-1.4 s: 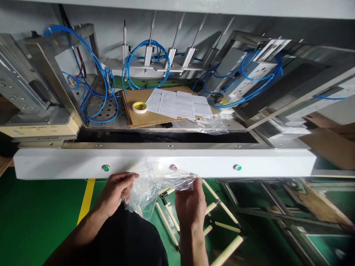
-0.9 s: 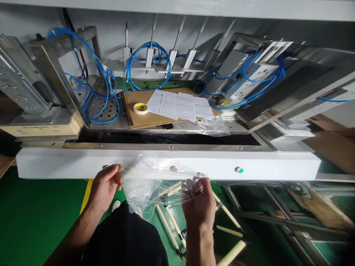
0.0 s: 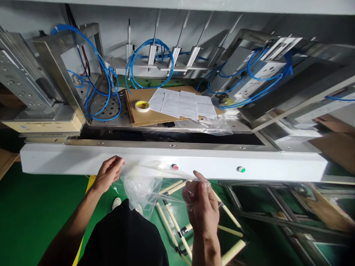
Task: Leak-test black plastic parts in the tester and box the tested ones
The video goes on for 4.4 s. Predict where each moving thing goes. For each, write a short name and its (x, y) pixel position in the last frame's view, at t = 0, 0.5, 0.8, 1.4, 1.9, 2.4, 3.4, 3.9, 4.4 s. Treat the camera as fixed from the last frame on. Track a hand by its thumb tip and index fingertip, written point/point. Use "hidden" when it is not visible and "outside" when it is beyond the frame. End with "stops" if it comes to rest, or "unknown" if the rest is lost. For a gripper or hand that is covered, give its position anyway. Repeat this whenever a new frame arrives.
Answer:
clear plastic bag: (150, 185) (141, 189) (140, 194) (136, 193) (139, 188) (138, 186) (141, 182) (139, 184) (139, 181)
left hand: (125, 158)/(124, 166) (115, 166)/(119, 169) (128, 196)/(134, 200) (114, 173)/(116, 177) (111, 170)/(121, 160) (118, 160)/(121, 163) (106, 160)/(112, 157) (100, 160)/(106, 155) (98, 159)/(103, 155)
right hand: (202, 180)/(191, 172) (189, 200)/(181, 181) (149, 192)/(143, 163) (160, 175)/(160, 176) (174, 163)/(171, 171) (177, 161)/(175, 168) (170, 167)/(162, 172) (163, 171)/(163, 174) (181, 161)/(179, 172)

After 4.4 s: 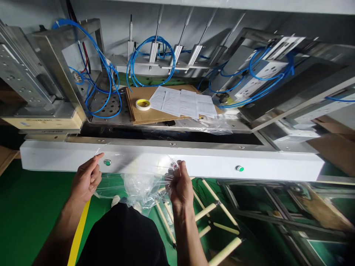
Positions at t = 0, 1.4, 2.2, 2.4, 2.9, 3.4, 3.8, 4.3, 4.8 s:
clear plastic bag: (140, 177) (133, 176) (133, 177) (135, 177) (136, 171) (140, 172) (137, 159) (139, 165) (136, 163)
left hand: (99, 156)/(103, 152) (92, 150)/(96, 147) (94, 151)/(97, 149) (94, 151)/(97, 150) (101, 137)/(101, 140) (117, 166)/(128, 165) (101, 136)/(106, 141) (105, 143)/(109, 146) (97, 145)/(107, 145)
right hand: (182, 158)/(179, 169) (150, 162)/(146, 168) (150, 167)/(147, 173) (153, 166)/(150, 171) (158, 168)/(154, 168) (153, 146)/(158, 122) (169, 129)/(167, 131) (169, 168)/(176, 162) (163, 161)/(168, 155)

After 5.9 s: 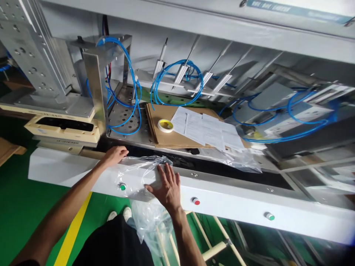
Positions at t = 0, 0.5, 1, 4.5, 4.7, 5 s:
left hand: (130, 151)/(125, 155) (130, 146)/(128, 151) (125, 146)/(119, 142) (77, 166)/(78, 167) (77, 171)/(80, 172) (108, 195)/(113, 189)
right hand: (146, 183)/(158, 164) (148, 184)/(162, 164) (149, 182)/(162, 162) (56, 134)/(60, 121) (60, 171)/(56, 159) (144, 188)/(143, 180)

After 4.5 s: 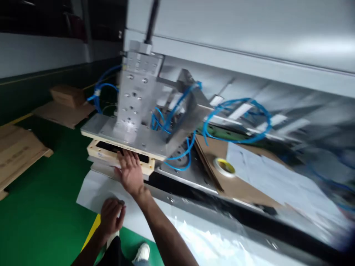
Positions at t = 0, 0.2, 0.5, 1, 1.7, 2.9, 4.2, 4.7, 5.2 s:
left hand: (121, 206)/(122, 208) (122, 215)/(124, 215) (158, 260)/(165, 253) outside outside/(180, 258) (186, 252)/(187, 230) (203, 257)/(181, 244) (180, 252)/(168, 246) (185, 247)/(173, 239)
right hand: (111, 169)/(115, 154) (121, 228)/(120, 211) outside outside unknown

